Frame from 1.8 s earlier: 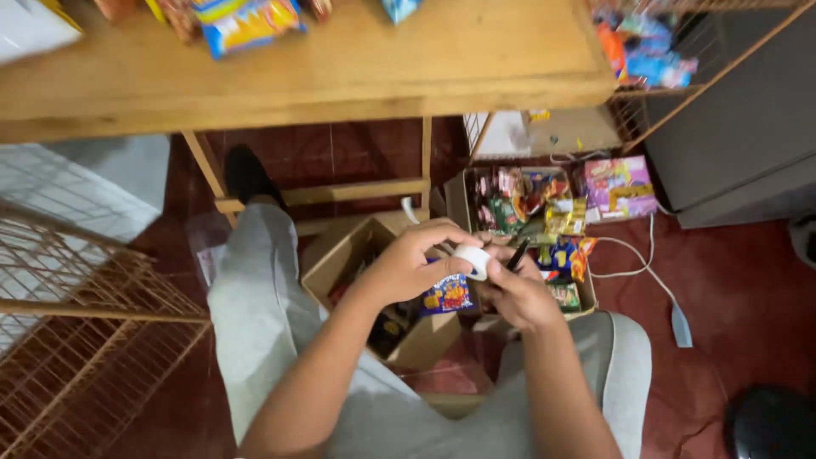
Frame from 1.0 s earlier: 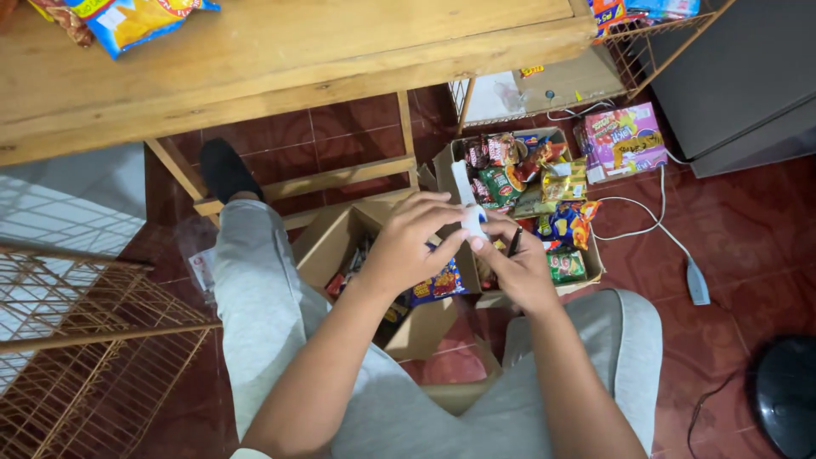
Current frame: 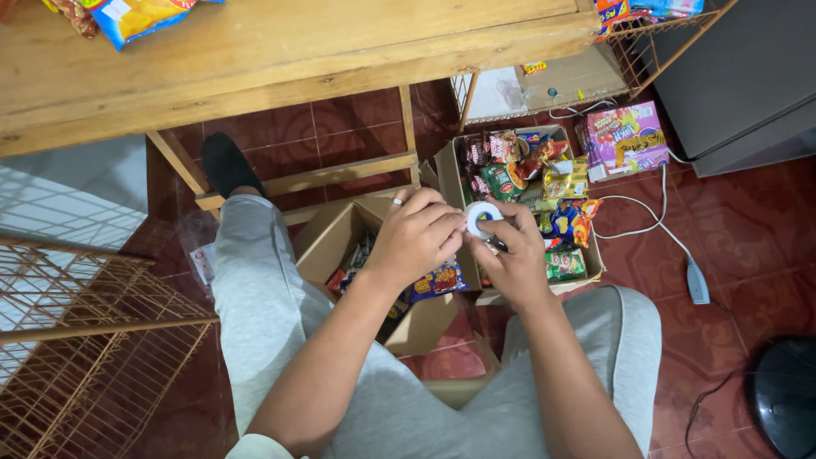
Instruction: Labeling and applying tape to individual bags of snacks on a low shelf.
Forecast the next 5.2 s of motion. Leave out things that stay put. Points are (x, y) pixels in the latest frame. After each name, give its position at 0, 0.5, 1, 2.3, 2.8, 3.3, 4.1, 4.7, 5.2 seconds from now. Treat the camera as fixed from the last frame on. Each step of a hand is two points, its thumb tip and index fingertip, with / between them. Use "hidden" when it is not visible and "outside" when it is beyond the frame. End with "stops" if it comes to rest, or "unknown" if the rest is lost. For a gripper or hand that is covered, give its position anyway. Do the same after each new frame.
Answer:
white label tape roll with blue core: (483, 219) (481, 218) (482, 219) (480, 217) (480, 219) (481, 222) (456, 226) (370, 49) (342, 50)
black pen: (496, 244) (493, 245) (494, 245) (498, 242) (498, 242) (515, 234) (492, 236) (393, 34) (474, 171)
small white label sticker: hidden hidden hidden hidden hidden (438, 201) (424, 167) outside hidden
left hand: (459, 229)/(459, 221) (458, 228)/(457, 223) (459, 227)/(459, 221) (462, 223)/(457, 220) (462, 224)/(456, 221) (429, 199)/(433, 205) (412, 169)/(405, 163) outside (383, 173)/(385, 169)
right hand: (471, 239)/(480, 225) (469, 238)/(478, 223) (469, 238)/(479, 222) (470, 236)/(480, 220) (470, 237)/(479, 221) (498, 226)/(493, 223) (464, 245)/(469, 227) (385, 87)/(376, 20) (448, 137)/(422, 183)

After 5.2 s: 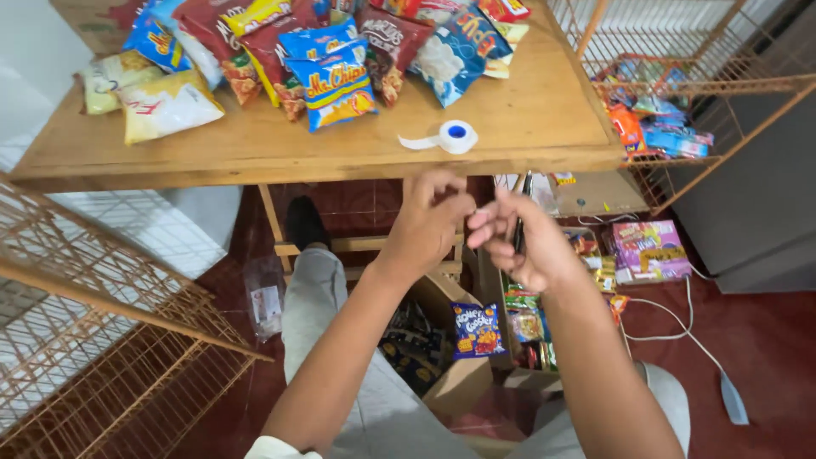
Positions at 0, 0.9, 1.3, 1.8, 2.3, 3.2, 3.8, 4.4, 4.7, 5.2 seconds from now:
black pen: (522, 217) (501, 303) (497, 303) (513, 294) (497, 298) (489, 301) (500, 296) (499, 297) (513, 294) (560, 304)
blue Roller Coaster snack bag: (477, 329) (471, 311) (474, 311) (486, 283) (479, 278) (480, 269) (480, 272) (479, 269) (483, 277) (487, 277)
left hand: (460, 210)/(466, 205) (466, 311)/(451, 282) (468, 329)/(464, 289) (491, 307)/(485, 270) (483, 302)/(483, 257) (479, 294)/(478, 248) (491, 304)/(473, 245) (479, 299)/(469, 244) (488, 304)/(474, 244) (493, 308)/(478, 243)
right hand: (505, 193)/(483, 223) (489, 311)/(486, 311) (487, 309)/(485, 309) (494, 299)/(498, 302) (481, 298)/(489, 292) (479, 297)/(489, 290) (482, 290)/(500, 280) (478, 292)/(498, 279) (494, 284)/(504, 280) (574, 285)/(533, 281)

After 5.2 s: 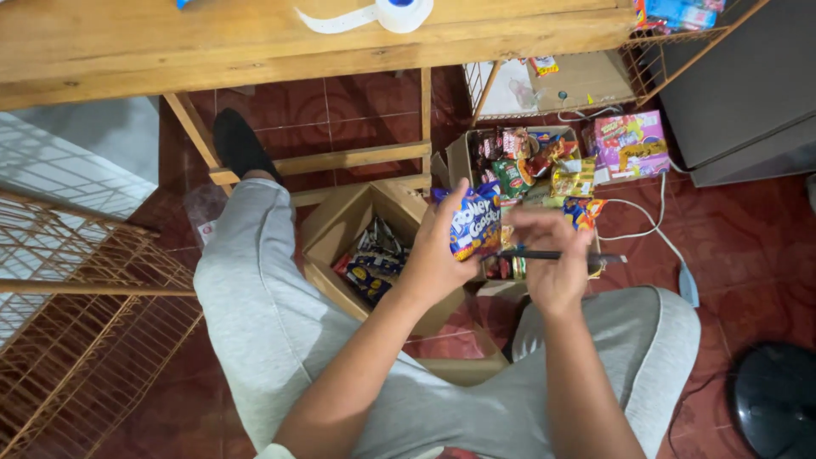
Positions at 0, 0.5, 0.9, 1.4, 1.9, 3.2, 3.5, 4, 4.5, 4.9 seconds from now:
black pen: (558, 255) (550, 285) (547, 275) (544, 263) (544, 260) (536, 256) (543, 251) (537, 254) (532, 256) (569, 238)
left hand: (478, 258)/(462, 181) (490, 281)/(497, 219) (487, 279)/(496, 212) (492, 267)/(496, 203) (490, 264)/(497, 199) stops
right hand: (579, 233)/(528, 226) (492, 256)/(517, 259) (487, 248)/(512, 259) (485, 240)/(510, 240) (487, 236)/(510, 247) (480, 235)/(503, 248) (484, 234)/(506, 246) (482, 234)/(506, 246) (480, 235)/(503, 247) (506, 221)/(528, 231)

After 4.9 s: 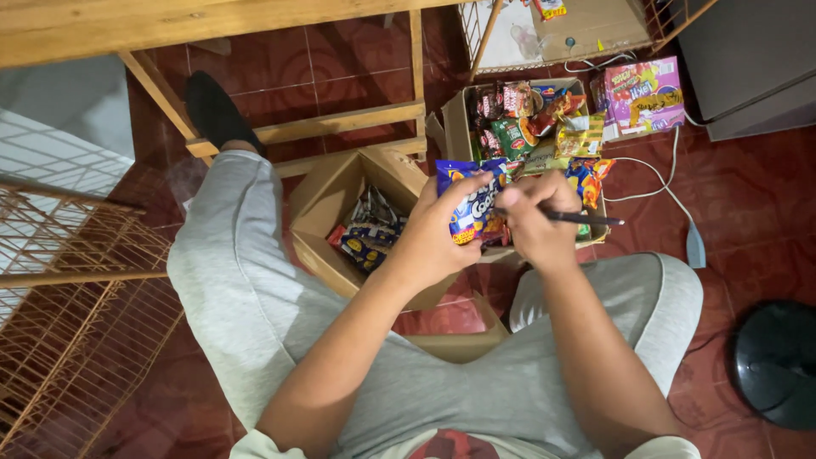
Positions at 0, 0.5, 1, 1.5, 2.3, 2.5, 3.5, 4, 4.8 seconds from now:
white label tape roll with blue core: hidden outside outside outside outside outside (484, 221) (482, 224) (467, 238)
black pen: (570, 217) (545, 206) (421, 45) outside outside outside (516, 206) (519, 206) (507, 213)
blue Roller Coaster snack bag: (473, 203) (468, 204) (289, 22) outside outside outside stops
small white label sticker: (464, 236) (454, 225) (253, 80) (188, 12) outside outside stops
left hand: (479, 245)/(486, 175) (470, 244)/(475, 174) (339, 97)/(244, 14) outside outside outside (471, 230)/(476, 210) (473, 233)/(480, 202) (465, 238)/(468, 205)
right hand: (501, 200)/(525, 209) (512, 200)/(506, 187) (376, 60)/(388, 29) outside outside (425, 5)/outside (493, 225)/(491, 226) (496, 226)/(492, 224) (486, 229)/(480, 234)

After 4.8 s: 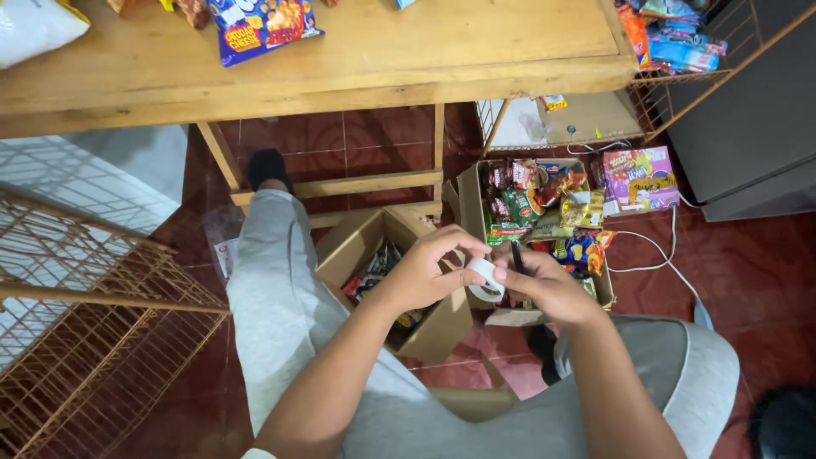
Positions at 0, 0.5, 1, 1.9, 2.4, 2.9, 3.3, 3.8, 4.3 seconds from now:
white label tape roll with blue core: (485, 274) (479, 266) (495, 258) (490, 248) (491, 249) (494, 248) stops
black pen: (518, 259) (515, 256) (529, 260) (485, 266) (480, 273) (492, 265) (513, 253) (505, 257) (506, 253)
left hand: (480, 278)/(484, 249) (475, 272)/(473, 249) (483, 263)/(483, 246) (468, 256)/(464, 252) (470, 255)/(467, 248) (472, 253)/(468, 248) (473, 256)/(476, 241) (481, 251)/(478, 245) (476, 250)/(481, 243)
right hand: (499, 273)/(493, 277) (492, 267)/(489, 272) (497, 271)/(497, 267) (481, 272)/(490, 252) (482, 274)/(489, 259) (487, 275)/(491, 253) (491, 268)/(496, 254) (483, 271)/(491, 255) (485, 266)/(495, 252)

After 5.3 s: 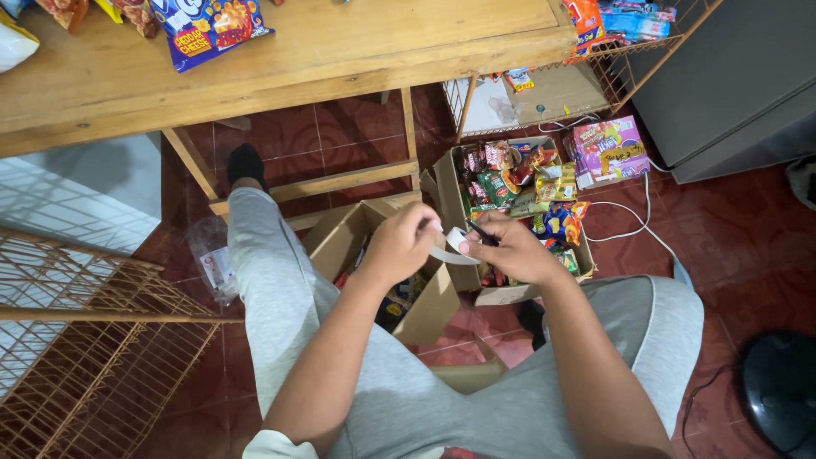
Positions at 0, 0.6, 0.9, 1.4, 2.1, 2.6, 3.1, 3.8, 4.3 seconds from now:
white label tape roll with blue core: (460, 241) (470, 267) (476, 255) (480, 251) (471, 245) (470, 243) (467, 245) (458, 250) (445, 259)
black pen: (483, 233) (492, 245) (497, 236) (501, 230) (475, 249) (485, 242) (485, 241) (471, 253) (457, 248)
small white label sticker: (435, 226) hidden hidden hidden hidden hidden (433, 215) (427, 219) (415, 233)
left hand: (436, 225)/(436, 223) (447, 244)/(454, 233) (452, 260)/(443, 232) (453, 252)/(439, 230) (444, 240)/(434, 225) (457, 252)/(449, 226) (443, 226)/(438, 215) (441, 233)/(428, 219) (440, 255)/(417, 231)
right hand: (463, 252)/(471, 249) (484, 272)/(482, 264) (493, 261)/(490, 254) (497, 249)/(488, 245) (478, 271)/(479, 250) (476, 267)/(475, 250) (474, 268)/(472, 251) (470, 274)/(467, 255) (458, 252)/(455, 247)

